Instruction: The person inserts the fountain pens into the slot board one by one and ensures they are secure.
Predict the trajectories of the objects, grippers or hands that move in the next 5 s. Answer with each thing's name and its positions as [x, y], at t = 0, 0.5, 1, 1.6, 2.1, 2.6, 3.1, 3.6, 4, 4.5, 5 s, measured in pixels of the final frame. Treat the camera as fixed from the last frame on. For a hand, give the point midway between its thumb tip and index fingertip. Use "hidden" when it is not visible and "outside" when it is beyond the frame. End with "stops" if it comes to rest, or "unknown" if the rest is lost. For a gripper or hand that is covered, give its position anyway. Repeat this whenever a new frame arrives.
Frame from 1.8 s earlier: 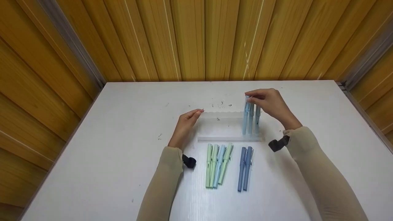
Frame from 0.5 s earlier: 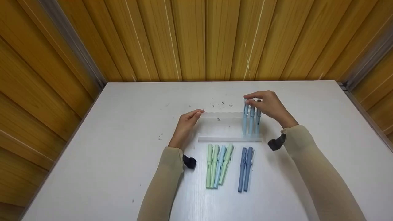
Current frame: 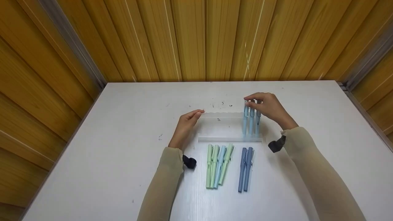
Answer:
light blue fountain pen: [219, 167] [219, 167] [219, 167] [219, 167] [219, 167] [219, 166] [219, 167] [218, 168] [218, 168] [219, 166] [220, 159]
right hand: [248, 104] [249, 102] [241, 115] [227, 142] [224, 149] [225, 152] [225, 153] [225, 154] [227, 154] [227, 150] [226, 143]

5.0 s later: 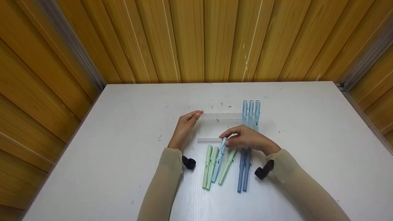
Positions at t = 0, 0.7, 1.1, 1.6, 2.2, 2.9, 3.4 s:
light blue fountain pen: [219, 160] [223, 151] [227, 144] [231, 134] [235, 126] [238, 119] [239, 117]
right hand: [226, 143] [227, 133] [230, 126] [236, 117] [238, 110] [242, 104] [243, 102]

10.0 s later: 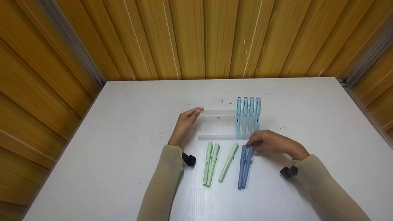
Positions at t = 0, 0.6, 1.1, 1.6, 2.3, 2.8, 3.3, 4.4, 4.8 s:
dark blue fountain pen: [247, 166] [245, 164] [245, 162] [244, 155] [249, 141] [244, 126] [239, 118] [235, 114] [234, 117]
right hand: [254, 153] [254, 152] [253, 146] [252, 137] [250, 121] [245, 110] [243, 102] [239, 100] [238, 105]

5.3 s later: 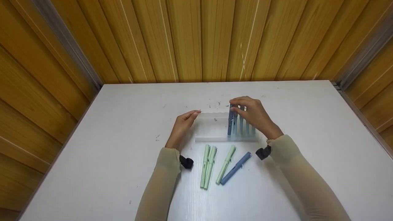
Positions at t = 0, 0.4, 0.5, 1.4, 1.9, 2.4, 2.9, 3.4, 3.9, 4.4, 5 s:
right hand: [233, 108] [231, 107] [231, 107] [232, 105] [238, 115] [242, 145] [249, 157] [251, 159] [250, 158] [248, 154] [244, 147]

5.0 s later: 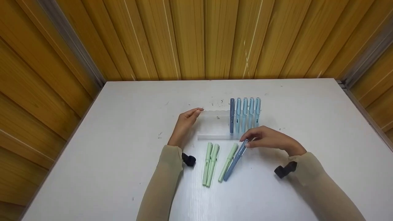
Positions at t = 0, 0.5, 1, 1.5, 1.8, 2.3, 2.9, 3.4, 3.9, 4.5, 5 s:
dark blue fountain pen: [236, 160] [233, 154] [234, 144] [237, 133] [236, 126] [234, 121] [230, 115] [227, 115] stops
right hand: [246, 146] [243, 139] [242, 128] [240, 117] [238, 112] [237, 106] [235, 100] [231, 102] [230, 105] stops

